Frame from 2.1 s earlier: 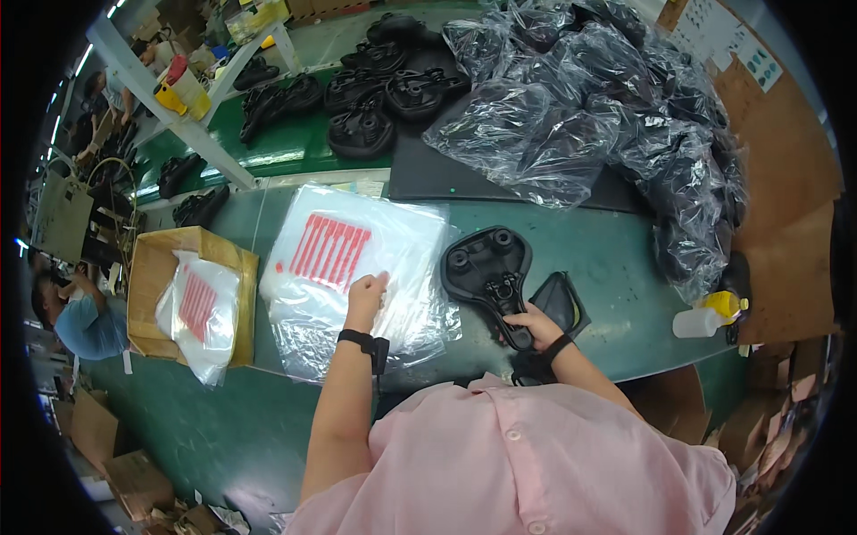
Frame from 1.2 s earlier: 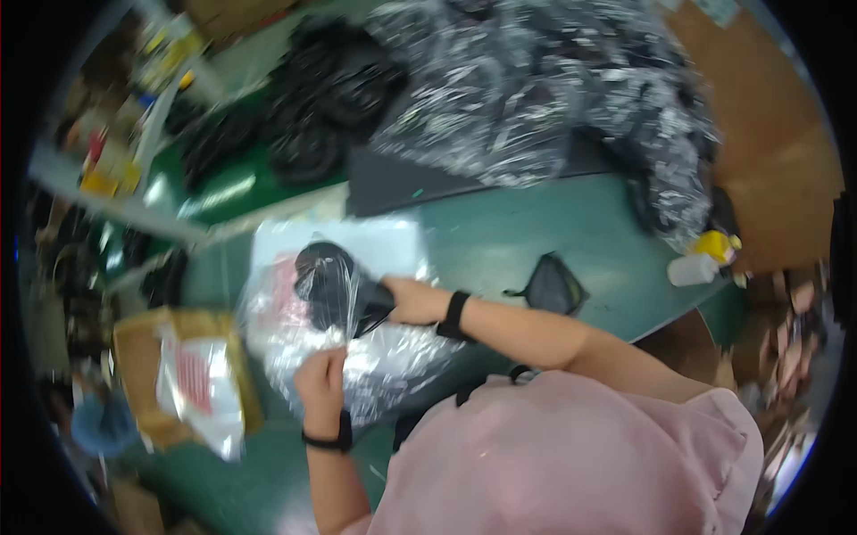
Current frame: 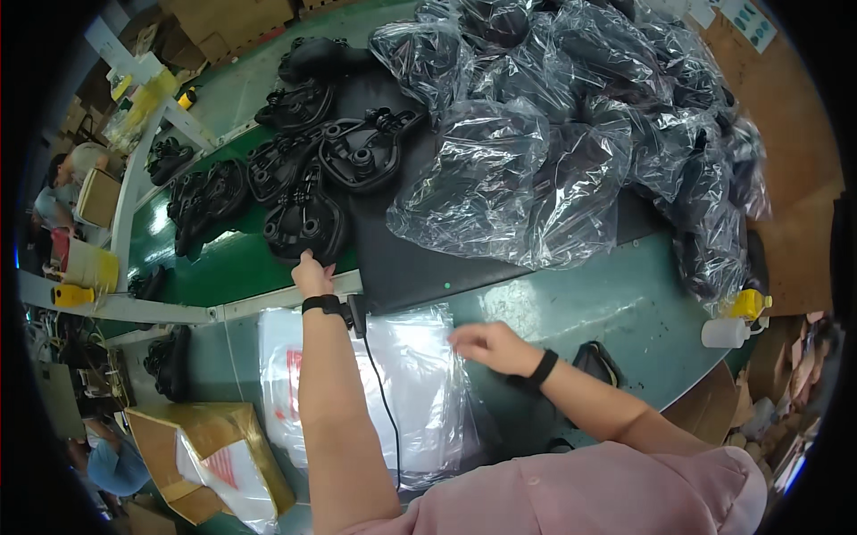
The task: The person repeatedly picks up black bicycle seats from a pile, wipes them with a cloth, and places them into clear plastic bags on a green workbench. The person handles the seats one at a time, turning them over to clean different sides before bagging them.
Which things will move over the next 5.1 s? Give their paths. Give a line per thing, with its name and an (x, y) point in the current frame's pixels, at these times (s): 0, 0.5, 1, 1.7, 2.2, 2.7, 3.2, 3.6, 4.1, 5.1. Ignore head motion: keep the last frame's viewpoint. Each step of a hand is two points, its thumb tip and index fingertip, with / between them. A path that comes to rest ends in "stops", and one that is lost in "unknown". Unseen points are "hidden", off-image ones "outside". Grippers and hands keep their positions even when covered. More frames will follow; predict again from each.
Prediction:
black bicycle seat: (305, 221) (341, 378) (458, 393) (534, 479) (508, 496) (517, 496) (513, 370) (502, 391) (500, 393) (487, 380)
left hand: (306, 246)/(312, 251) (265, 396)/(255, 372) (568, 499)/(587, 462) (522, 474)/(447, 432) (458, 475)/(421, 408) (488, 486)/(448, 437) (437, 398)/(425, 374) (452, 396)/(459, 402) (478, 386)/(484, 398) (367, 396)/(365, 385)
right hand: (461, 348)/(453, 338) (462, 372)/(431, 316) (532, 395)/(489, 435) (581, 470)/(533, 496) (586, 485)/(540, 509) (581, 487)/(549, 510) (535, 416)/(552, 382) (533, 375)/(533, 372) (515, 366)/(512, 365) (495, 411)/(506, 383)

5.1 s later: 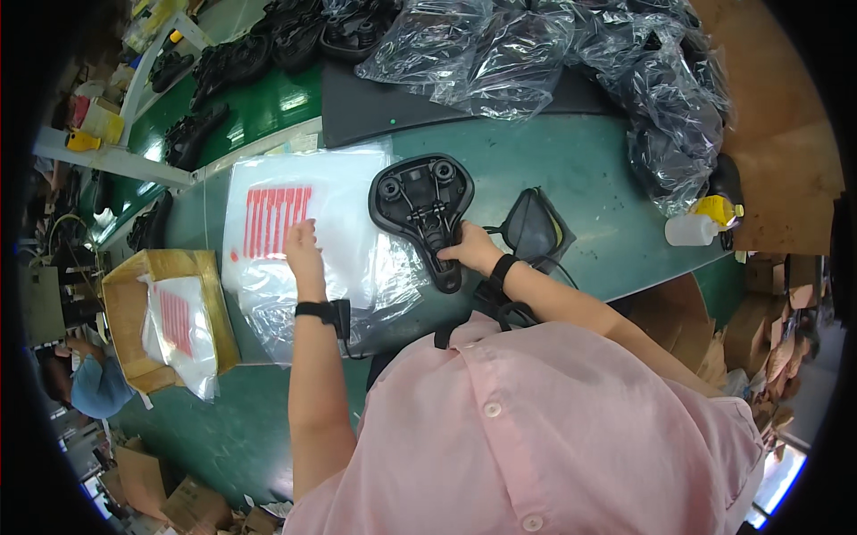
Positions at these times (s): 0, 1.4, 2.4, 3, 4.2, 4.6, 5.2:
black bicycle seat: (423, 210) (376, 169) (312, 242) (318, 217) hidden (690, 95) (690, 95)
black bicycle seat: (191, 135) (191, 135) (191, 135) (191, 135) (270, 83) (276, 117) (413, 89)
clear plastic bag with red print: (319, 247) (307, 250) (301, 246) (293, 200) hidden (696, 101) (696, 101)
left hand: (314, 227)/(314, 220) (308, 241)/(314, 245) (255, 252)/(264, 246) (296, 301)/(298, 284) (270, 111)/(253, 87) (260, 119)/(255, 96) (491, 285)/(529, 221)
right hand: (436, 256)/(451, 235) (411, 239)/(401, 181) (360, 238)/(334, 209) (345, 247)/(337, 233) (390, 174)/(383, 168) (409, 168)/(408, 120) (455, 163)/(416, 182)

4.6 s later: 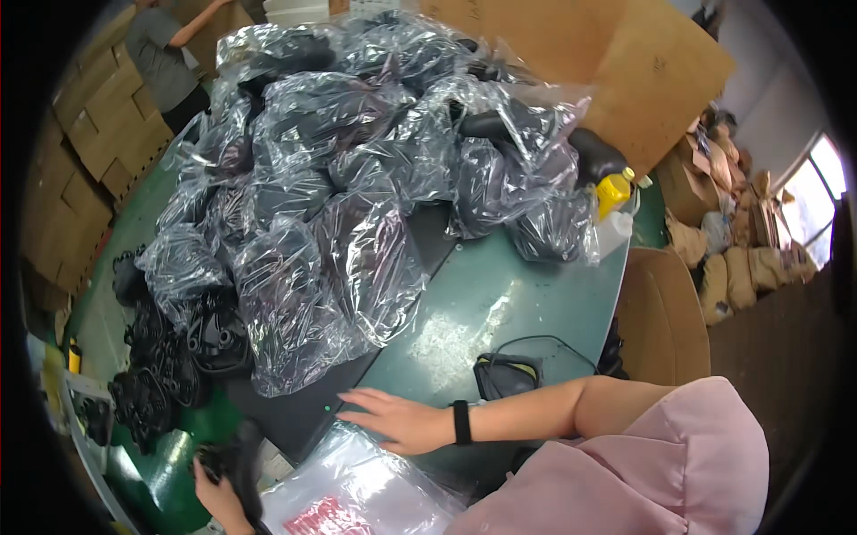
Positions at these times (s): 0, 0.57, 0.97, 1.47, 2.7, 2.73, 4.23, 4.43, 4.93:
black bicycle seat: (234, 468) (364, 474) outside (419, 516) (467, 469) (468, 468) (439, 507) (437, 489) (470, 438)
clear plastic bag with red print: (355, 495) (355, 495) (355, 495) (355, 495) (355, 495) (355, 495) (355, 495) (364, 524) (367, 519)
left hand: (223, 474)/(198, 456) (539, 498)/(531, 459) outside/(282, 522) outside/(328, 528) (439, 482)/(456, 487) (439, 482)/(456, 488) (421, 499)/(388, 498) (405, 501)/(396, 494) (375, 511)/(378, 513)
right hand: (380, 445)/(344, 417) (426, 445)/(415, 481) (489, 468)/(479, 512) (479, 488)/(450, 452) (463, 452)/(467, 447) (466, 453)/(467, 448) (483, 484)/(447, 455) (484, 472)/(448, 440) (500, 423)/(482, 418)

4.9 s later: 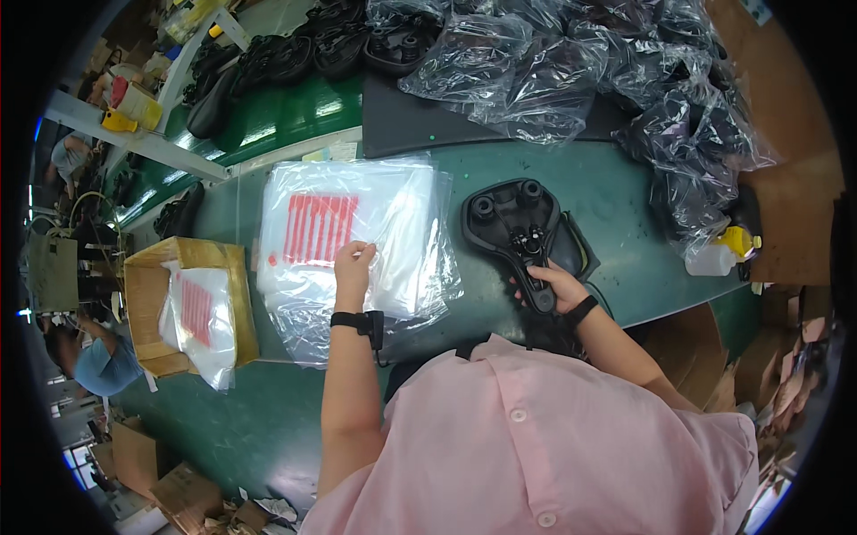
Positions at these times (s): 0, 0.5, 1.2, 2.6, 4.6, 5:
black bicycle seat: (516, 234) (382, 194) (349, 230) hidden hidden hidden
black bicycle seat: (400, 44) (400, 44) (400, 44) (402, 44) (500, 207) (483, 214)
clear plastic bag with red print: (355, 251) (342, 249) (294, 233) hidden hidden hidden
clear plastic bag with red print: hidden hidden hidden (355, 215) (357, 253) (357, 253)
left hand: (371, 246)/(370, 252) (349, 233)/(354, 235) (370, 279)/(374, 265) (390, 74)/(387, 84) (374, 245)/(375, 252) (355, 236)/(360, 243)
right hand: (532, 272)/(521, 260) (423, 257)/(420, 203) (406, 252)/(395, 221) (513, 154)/(508, 149) (520, 259)/(497, 244) (506, 257)/(498, 244)

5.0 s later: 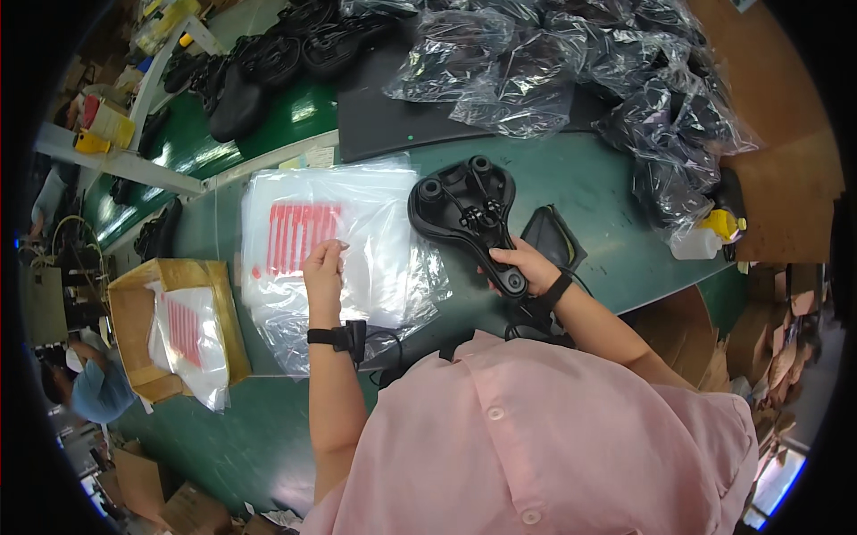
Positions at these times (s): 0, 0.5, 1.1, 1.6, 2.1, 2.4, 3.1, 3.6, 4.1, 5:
black bicycle seat: (469, 214) (339, 248) (358, 194) (624, 7) hidden hidden hidden hidden hidden hidden
black bicycle seat: (234, 107) (234, 107) (234, 107) (234, 107) (252, 99) (290, 136) (453, 207) (467, 240) stops
clear plastic bag with red print: (341, 261) (332, 259) (379, 195) (622, 20) hidden hidden hidden hidden hidden hidden
left hand: (338, 243)/(343, 250) (299, 257)/(306, 254) (474, 325)/(477, 312) (264, 141)/(277, 153) (261, 113)/(247, 123) (285, 206)/(258, 182) (403, 272)/(370, 245) (386, 267)/(385, 260) (395, 256)/(397, 265) (444, 255)/(447, 274)
right hand: (493, 255)/(484, 241) (398, 271)/(388, 241) (396, 232)/(390, 229) (625, 30)/(624, 16) (468, 127)/(458, 127) (451, 135)/(416, 163) (482, 261)/(479, 223) (490, 284)/(492, 242) (481, 286)/(480, 264) (484, 244)/(483, 259)

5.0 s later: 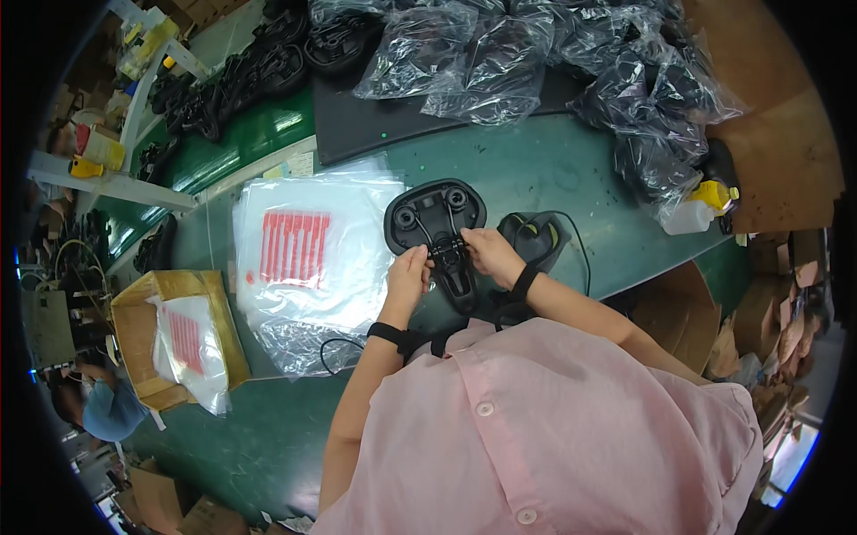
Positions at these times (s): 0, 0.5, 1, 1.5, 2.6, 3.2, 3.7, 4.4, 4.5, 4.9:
black bicycle seat: (439, 234) (438, 233) (440, 235) (441, 233) (317, 260) (328, 264) (404, 171) hidden hidden hidden
black bicycle seat: (341, 43) (341, 43) (341, 43) (341, 43) (341, 43) (341, 43) (341, 43) (341, 43) (339, 46) (305, 103)
clear plastic bag with red print: (321, 265) (321, 265) (321, 265) (321, 265) (320, 268) (287, 268) (405, 175) hidden hidden hidden
left hand: (424, 247)/(428, 265) (426, 248)/(428, 262) (431, 249)/(427, 255) (382, 286)/(359, 264) (329, 276)/(330, 265) (344, 285)/(345, 278) (501, 282)/(509, 260) (324, 63)/(327, 77) (326, 65)/(328, 78) (276, 154)/(263, 144)
right hand: (464, 233)/(465, 249) (464, 232)/(463, 236) (461, 230)/(468, 245) (456, 284)/(467, 265) (385, 277)/(361, 245) (400, 276)/(379, 249) (434, 207)/(427, 197) (442, 80)/(444, 63) (442, 98)/(444, 78) (417, 127)/(402, 68)

